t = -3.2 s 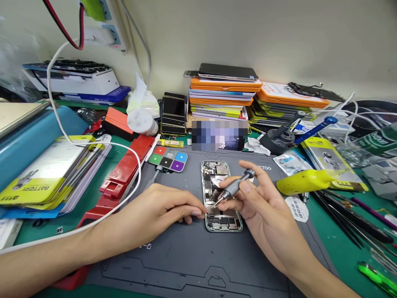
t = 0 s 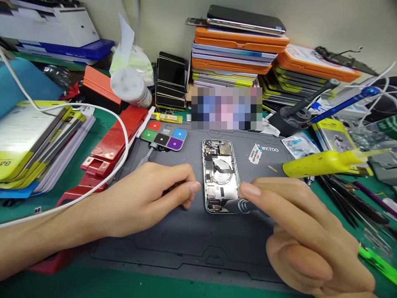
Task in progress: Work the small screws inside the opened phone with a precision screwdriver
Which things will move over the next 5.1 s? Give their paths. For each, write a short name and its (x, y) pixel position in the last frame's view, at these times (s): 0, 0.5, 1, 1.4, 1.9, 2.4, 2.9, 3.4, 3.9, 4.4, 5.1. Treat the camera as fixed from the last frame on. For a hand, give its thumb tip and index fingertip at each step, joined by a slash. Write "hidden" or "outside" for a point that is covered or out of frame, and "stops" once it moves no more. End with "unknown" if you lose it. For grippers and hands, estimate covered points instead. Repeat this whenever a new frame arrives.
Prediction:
gray precision screwdriver: hidden (239, 205) (241, 204) (295, 186) (268, 185) (258, 181) (250, 183) (250, 183) (247, 184) (244, 183) (255, 188)
left hand: (196, 183)/(190, 203) (194, 187)/(170, 205) (198, 182)/(175, 198) (208, 213)/(205, 221) (207, 207)/(216, 216) (206, 205)/(215, 213) (206, 208)/(217, 217) (207, 208)/(215, 219) (207, 216)/(217, 221) (208, 220)/(217, 224) (202, 210)/(209, 199)

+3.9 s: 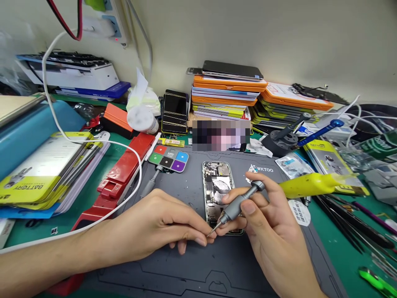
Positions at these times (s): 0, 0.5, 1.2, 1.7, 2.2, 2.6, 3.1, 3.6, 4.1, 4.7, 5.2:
gray precision screwdriver: (239, 205) (237, 204) (245, 209) (237, 210) (232, 212) (227, 213) (228, 214) (231, 213) (230, 217) (227, 216) (225, 216)
left hand: (206, 236)/(216, 242) (207, 240)/(216, 244) (202, 230)/(209, 219) (199, 229)/(210, 219) (199, 230)/(211, 220) (198, 229)/(211, 218) (200, 229)/(212, 222) (200, 233)/(213, 223) (201, 229)/(215, 222) (197, 216)/(209, 209) (178, 177)/(183, 177)
right hand: (246, 192)/(246, 175) (242, 192)/(242, 174) (238, 211)/(248, 186) (233, 216)/(238, 191) (231, 216)/(232, 195) (247, 223)/(239, 195) (247, 221)/(226, 196) (250, 219)/(230, 198) (250, 221)/(229, 201) (244, 218)/(227, 200) (240, 218)/(224, 200)

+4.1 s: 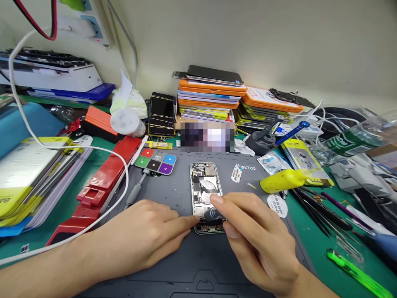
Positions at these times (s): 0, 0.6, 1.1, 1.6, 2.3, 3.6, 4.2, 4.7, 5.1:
gray precision screwdriver: (212, 214) (210, 214) (208, 214) (208, 216) (209, 216) (232, 206) (230, 201) stops
left hand: (187, 229)/(201, 221) (183, 216)/(195, 209) (164, 179)/(170, 179) (162, 186)/(169, 189) (176, 200)/(171, 218) (192, 218)/(198, 221) (196, 222)/(195, 223) (195, 221)/(195, 224) (195, 224)/(192, 224)
right hand: (231, 216)/(210, 200) (227, 214)/(208, 199) (223, 215)/(205, 198) (223, 216)/(202, 202) (222, 217)/(202, 203) (234, 211)/(248, 179) (234, 206)/(243, 172) (235, 200)/(244, 169) (232, 201)/(241, 169)

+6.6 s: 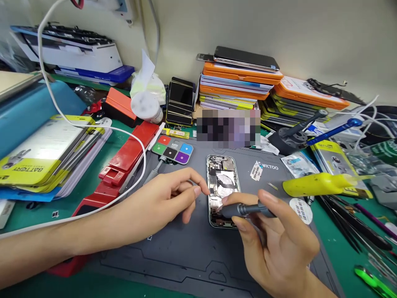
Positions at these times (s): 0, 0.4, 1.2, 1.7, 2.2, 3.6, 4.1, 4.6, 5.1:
gray precision screwdriver: (243, 210) (236, 205) (227, 206) (226, 211) (223, 217) (225, 214) (226, 213) (227, 210) (228, 210)
left hand: (200, 188)/(206, 195) (200, 191)/(207, 203) (193, 167)/(198, 176) (184, 171)/(187, 172) (179, 171)/(185, 178) (202, 204)/(198, 210) (195, 202)/(196, 204) (191, 198)/(193, 204) (192, 196)/(191, 204)
right hand: (235, 216)/(256, 191) (230, 214)/(238, 188) (243, 217)/(237, 190) (246, 219)/(232, 197) (240, 229)/(217, 217) (238, 221)/(222, 203) (231, 218)/(227, 198) (232, 216)/(229, 195) (231, 214)/(233, 192)

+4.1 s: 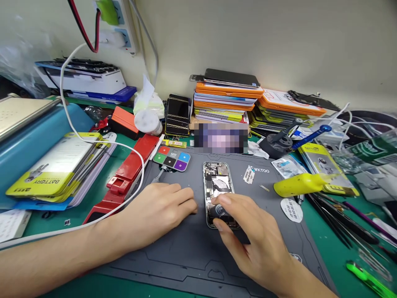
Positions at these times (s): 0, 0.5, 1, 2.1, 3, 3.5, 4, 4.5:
gray precision screwdriver: (218, 211) (219, 209) (219, 208) (228, 204) (234, 196) (235, 191) stops
left hand: (192, 204)/(194, 207) (189, 202)/(191, 208) (190, 200)/(189, 208) (190, 193)/(193, 199) (197, 199)/(202, 203) (196, 205)/(212, 202) stops
right hand: (223, 217)/(215, 197) (225, 215)/(216, 194) (224, 214)/(219, 191) (223, 213)/(230, 189) (234, 203)/(242, 175) (237, 190)/(245, 168) (240, 192)/(254, 184) (240, 189)/(249, 177)

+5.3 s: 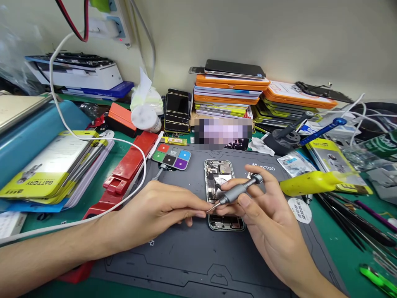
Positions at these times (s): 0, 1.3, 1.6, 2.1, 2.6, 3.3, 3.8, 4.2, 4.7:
gray precision screwdriver: (236, 192) (255, 185) (240, 192) (230, 191) (226, 193) (221, 194) (221, 196) (221, 201) (223, 197)
left hand: (199, 212)/(216, 211) (200, 211)/(204, 215) (202, 219)/(204, 221) (201, 215)/(199, 221) (201, 213)/(193, 225) (199, 212)/(182, 226) (201, 215)/(184, 229) (201, 214)/(188, 227) (200, 214)/(193, 221)
right hand: (243, 190)/(245, 169) (248, 194)/(271, 162) (233, 200)/(241, 170) (225, 203)/(234, 172) (223, 204)/(229, 174) (235, 203)/(225, 172) (236, 208)/(224, 177) (238, 213)/(219, 187) (227, 207)/(227, 177)

